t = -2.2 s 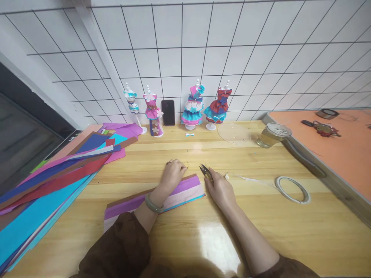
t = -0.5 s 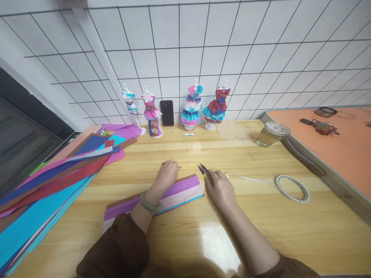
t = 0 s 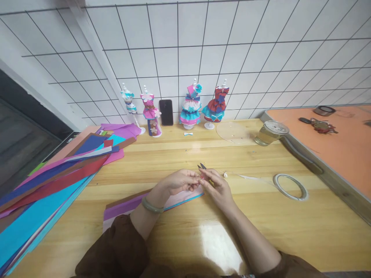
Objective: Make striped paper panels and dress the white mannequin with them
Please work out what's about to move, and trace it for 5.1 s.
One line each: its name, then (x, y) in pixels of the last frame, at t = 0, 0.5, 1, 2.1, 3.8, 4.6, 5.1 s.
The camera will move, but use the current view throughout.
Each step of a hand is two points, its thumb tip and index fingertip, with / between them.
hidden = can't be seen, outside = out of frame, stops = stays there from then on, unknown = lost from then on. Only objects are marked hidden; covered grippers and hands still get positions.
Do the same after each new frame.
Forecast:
left hand: (202, 182)/(201, 184) (202, 174)/(205, 177) (198, 167)/(206, 172) (221, 208)/(226, 200) (110, 274)/(118, 269) unknown
right hand: (201, 181)/(198, 171) (208, 177)/(205, 177) (210, 177)/(205, 172) (233, 181)/(232, 177) (210, 248)/(205, 244) unknown

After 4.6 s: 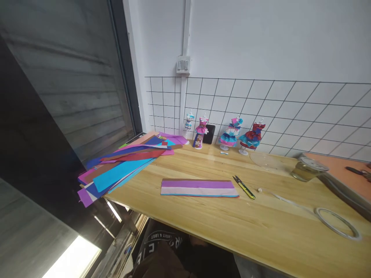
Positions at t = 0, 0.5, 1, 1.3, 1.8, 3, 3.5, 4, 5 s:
white mini mannequin with blue-white bodice: (188, 125) (188, 125) (188, 125) (188, 125) (188, 125) hidden (191, 121) (196, 124) (197, 146)
striped paper panel: (199, 188) (199, 188) (199, 188) (197, 187) (199, 188) (189, 184) (189, 182) (191, 179) (194, 183)

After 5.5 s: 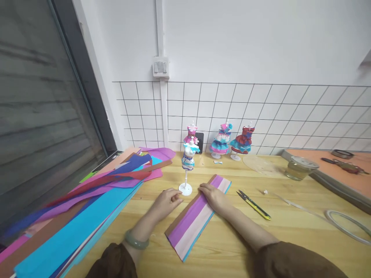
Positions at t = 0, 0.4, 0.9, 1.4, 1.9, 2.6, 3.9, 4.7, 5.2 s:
white mini mannequin with blue-white bodice: (188, 163) (187, 162) (193, 165) (191, 166) (191, 168) (188, 171) (186, 170) (183, 170) (183, 170)
left hand: (182, 200)/(184, 194) (189, 179)/(186, 172) (191, 181)/(194, 181) (190, 182)/(193, 182) (191, 180)/(183, 166) (195, 180)/(192, 170) (192, 180)/(188, 167) (187, 178)/(177, 162) (182, 177)/(178, 165)
right hand: (205, 192)/(197, 189) (202, 188)/(197, 188) (206, 156)/(204, 149) (207, 156)/(203, 152) (208, 157)/(203, 157) (200, 167)/(196, 166) (203, 163)/(203, 167) (204, 161)/(201, 161) (201, 163)/(199, 165)

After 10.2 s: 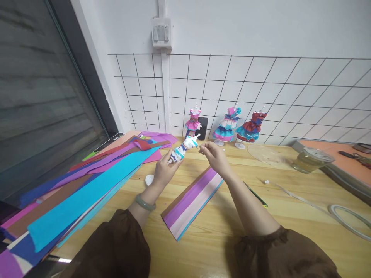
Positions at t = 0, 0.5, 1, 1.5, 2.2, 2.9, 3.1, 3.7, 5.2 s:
white mini mannequin with blue-white bodice: (179, 153) (180, 153) (182, 154) (184, 155) (186, 156) (173, 147) (169, 145) (170, 145) (166, 151)
left hand: (181, 162)/(174, 148) (183, 162)/(172, 145) (179, 160)/(180, 154) (180, 160)/(178, 150) (181, 160)/(182, 163) (166, 149)/(174, 153) (163, 148)/(171, 150) (167, 150)/(176, 151) (162, 148)/(172, 150)
right hand: (202, 147)/(201, 149) (197, 148)/(197, 149) (199, 148)/(198, 149) (201, 147)/(199, 146) (201, 147)/(199, 150) (185, 163)/(181, 163) (178, 168)/(177, 169) (175, 168)/(177, 177) (170, 174)/(174, 183)

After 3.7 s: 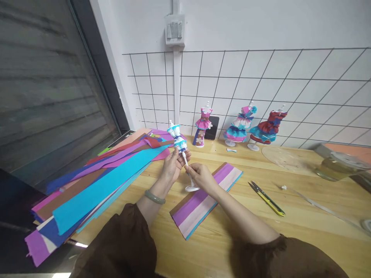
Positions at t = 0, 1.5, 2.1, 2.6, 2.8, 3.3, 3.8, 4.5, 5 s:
white mini mannequin with blue-white bodice: (180, 144) (176, 149) (185, 144) (192, 145) (196, 145) (196, 148) (191, 145) (194, 148) (189, 144)
left hand: (177, 148)/(186, 150) (172, 146)/(182, 149) (187, 154)/(190, 156) (189, 156)/(191, 155) (192, 158)/(192, 152) (189, 160)/(189, 150) (188, 158)/(186, 148) (187, 159)/(188, 152) (190, 157)/(192, 157)
right hand: (184, 167)/(187, 176) (180, 172)/(183, 182) (184, 167)/(184, 176) (192, 159)/(190, 159) (194, 158)/(192, 159) (194, 159)/(194, 162) (193, 160)/(193, 160) (195, 158)/(196, 160) (195, 158)/(197, 158)

